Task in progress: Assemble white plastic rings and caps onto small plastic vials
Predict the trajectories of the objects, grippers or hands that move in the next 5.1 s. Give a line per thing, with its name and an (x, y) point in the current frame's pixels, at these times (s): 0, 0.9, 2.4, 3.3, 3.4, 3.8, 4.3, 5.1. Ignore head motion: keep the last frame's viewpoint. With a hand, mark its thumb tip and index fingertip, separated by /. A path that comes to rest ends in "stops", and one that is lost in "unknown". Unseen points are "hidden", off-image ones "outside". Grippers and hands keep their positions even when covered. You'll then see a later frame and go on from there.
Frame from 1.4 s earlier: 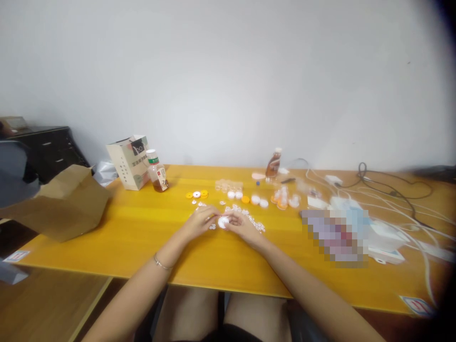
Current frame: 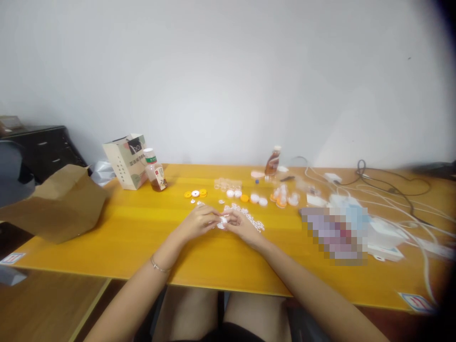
small clear vial with white insert: (222, 222) (223, 221) (231, 207) (248, 197) (243, 198) (231, 207) (231, 209) (229, 216)
orange round cap: (244, 198) (244, 198) (244, 198) (239, 194) (231, 195) (223, 203) (227, 207) (229, 215)
left hand: (218, 223)/(222, 222) (217, 226)/(223, 224) (221, 217)/(223, 205) (236, 198)/(235, 199) (228, 196)/(227, 198) (220, 205)/(221, 198) (225, 211)/(229, 199) (223, 216)/(234, 208)
right hand: (223, 225)/(222, 215) (224, 223)/(225, 219) (232, 211)/(232, 202) (247, 200)/(251, 192) (242, 202)/(245, 194) (230, 211)/(231, 202) (231, 212)/(229, 204) (232, 218)/(228, 209)

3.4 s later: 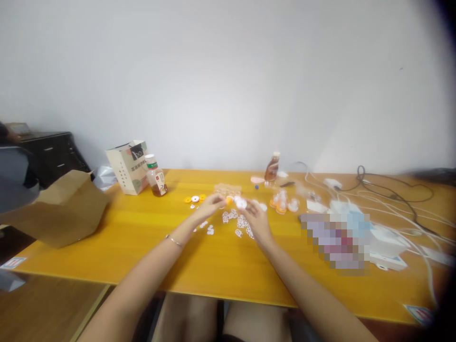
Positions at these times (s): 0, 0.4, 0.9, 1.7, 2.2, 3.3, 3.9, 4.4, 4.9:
small clear vial with white insert: (242, 203) (229, 213) (230, 215) (228, 221) (227, 224) (223, 224) (227, 238) stops
orange round cap: (229, 200) (222, 208) (225, 213) (227, 220) (226, 223) (222, 222) (227, 235) stops
left hand: (226, 202)/(226, 204) (219, 211)/(220, 203) (224, 217)/(227, 205) (222, 222)/(233, 214) (221, 224)/(232, 217) (224, 229)/(228, 219) (228, 232)/(230, 225) (225, 222)/(226, 223) (223, 224)/(226, 223)
right hand: (240, 208)/(243, 200) (229, 217)/(230, 208) (229, 218)/(228, 209) (230, 224)/(227, 215) (229, 226)/(226, 218) (232, 219)/(233, 216) (242, 217)/(243, 217) stops

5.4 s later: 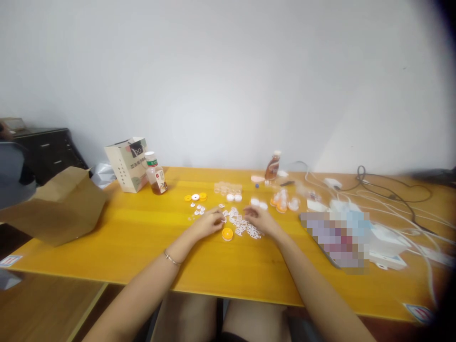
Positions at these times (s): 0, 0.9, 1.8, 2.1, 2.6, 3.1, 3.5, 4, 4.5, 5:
white plastic ring: hidden (242, 220) (233, 219) (232, 219) (231, 219) (230, 220) (230, 221) (229, 220) (231, 218) (237, 211)
left hand: (222, 223)/(226, 223) (222, 217)/(224, 216) (226, 220)/(231, 216) (227, 220)/(232, 217) (227, 221)/(232, 218) (228, 220)/(232, 217) (228, 222)/(230, 218) (227, 222)/(229, 218) (229, 220)/(229, 218) (223, 220)/(229, 207)
right hand: (245, 217)/(244, 212) (245, 220)/(248, 226) (233, 218)/(231, 220) (232, 219)/(231, 221) (232, 219)/(231, 222) (232, 220)/(230, 223) (231, 221)/(230, 224) (230, 221)/(230, 225) (231, 218)/(230, 221) (238, 211)/(240, 210)

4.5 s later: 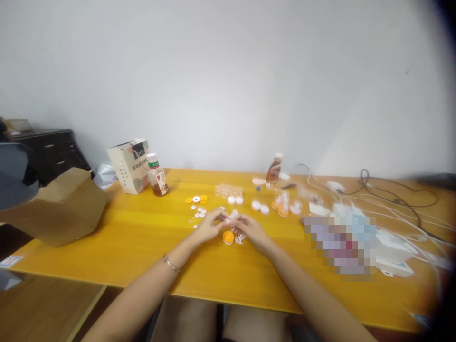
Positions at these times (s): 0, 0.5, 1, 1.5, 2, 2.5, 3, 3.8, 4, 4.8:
white plastic ring: (232, 221) (238, 214) (238, 215) (236, 216) (232, 217) (231, 218) stops
left hand: (230, 223)/(230, 221) (224, 223)/(230, 209) (224, 222)/(227, 223) (226, 216)/(225, 217) (228, 217)/(228, 217) (228, 217)/(227, 217) (229, 219)/(229, 213) stops
right hand: (232, 220)/(231, 224) (239, 214)/(241, 212) (237, 215)/(240, 214) (234, 219)/(235, 213) (233, 220)/(233, 216) (231, 220)/(231, 215) (231, 221)/(231, 218) (230, 224)/(228, 219) stops

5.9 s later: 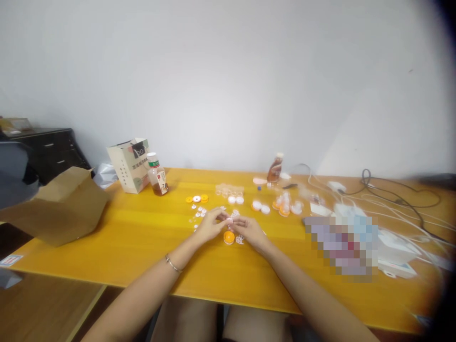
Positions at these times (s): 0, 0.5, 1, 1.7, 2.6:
right hand: (230, 225)/(228, 222) (230, 225)/(227, 222) (229, 242)/(230, 229) unknown

